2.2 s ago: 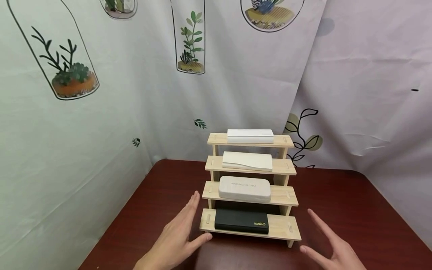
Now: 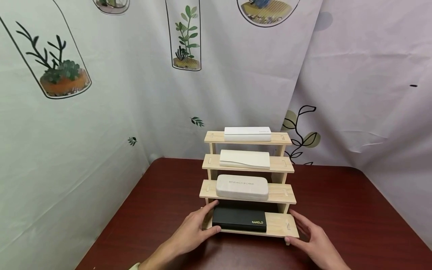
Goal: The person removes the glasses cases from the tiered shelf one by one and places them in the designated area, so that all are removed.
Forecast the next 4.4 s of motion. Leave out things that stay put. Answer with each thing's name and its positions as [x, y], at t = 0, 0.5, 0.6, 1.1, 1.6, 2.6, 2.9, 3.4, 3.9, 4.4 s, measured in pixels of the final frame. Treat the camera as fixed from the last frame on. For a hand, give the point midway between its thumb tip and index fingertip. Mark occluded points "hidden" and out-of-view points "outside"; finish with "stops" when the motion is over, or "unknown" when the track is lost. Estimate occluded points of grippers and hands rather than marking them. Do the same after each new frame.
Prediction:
black glasses case with gold lettering: [239, 220] [239, 220] [239, 220] [239, 219] [240, 218] [232, 215] [224, 212] [200, 199] [182, 181] [177, 176]
left hand: [217, 216] [218, 216] [218, 216] [218, 217] [219, 217] [212, 213] [202, 210] [176, 199] [155, 183] [150, 176]

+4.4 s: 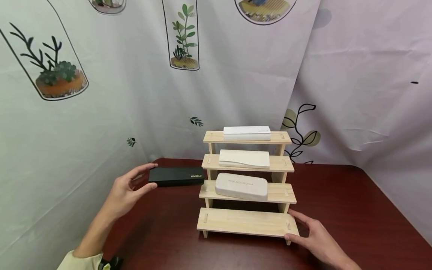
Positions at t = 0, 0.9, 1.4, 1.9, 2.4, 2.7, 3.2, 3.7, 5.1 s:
black glasses case with gold lettering: [176, 176] [176, 168] [180, 172] [178, 172] [178, 172] stops
left hand: [149, 177] [155, 168] [161, 169] [160, 171] [159, 173] [159, 173] [158, 171] [156, 169] [156, 153]

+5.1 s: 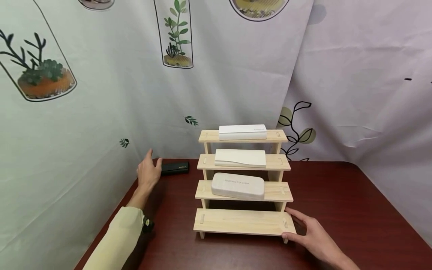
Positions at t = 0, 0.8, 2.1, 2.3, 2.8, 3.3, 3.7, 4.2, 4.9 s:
left hand: [150, 154] [175, 149] [210, 181] [212, 182] [214, 182] stops
right hand: [281, 223] [289, 210] [287, 193] [286, 192] [284, 192] stops

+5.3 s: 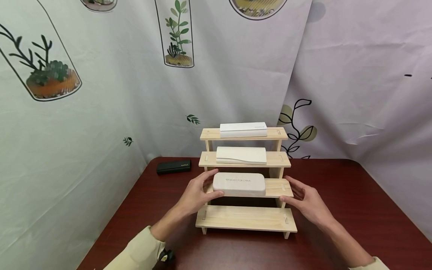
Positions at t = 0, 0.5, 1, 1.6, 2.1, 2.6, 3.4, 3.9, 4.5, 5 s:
rounded off-white glasses case: [239, 184] [239, 184] [238, 185] [233, 186] [221, 183] [207, 182] [180, 175] [168, 172] [170, 175] [174, 176]
left hand: [219, 182] [219, 182] [219, 184] [213, 186] [200, 184] [185, 182] [156, 178] [143, 175] [150, 176] [154, 177]

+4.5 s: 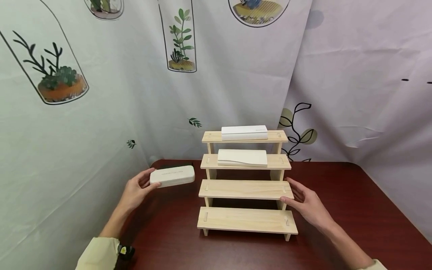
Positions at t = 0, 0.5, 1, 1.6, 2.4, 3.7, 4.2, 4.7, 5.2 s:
left hand: [152, 177] [157, 178] [156, 181] [157, 182] [155, 180] [153, 178] [151, 178] [150, 173] [154, 162]

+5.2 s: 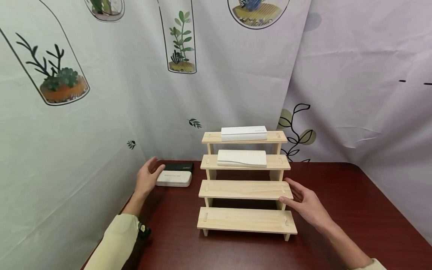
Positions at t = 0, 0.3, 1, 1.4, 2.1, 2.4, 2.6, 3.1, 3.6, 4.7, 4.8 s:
left hand: [154, 162] [162, 154] [186, 148] [196, 151] [213, 154] [217, 155] [218, 155] [219, 155] [220, 155] stops
right hand: [281, 188] [283, 185] [287, 172] [285, 169] [282, 166] [282, 164] [281, 163] stops

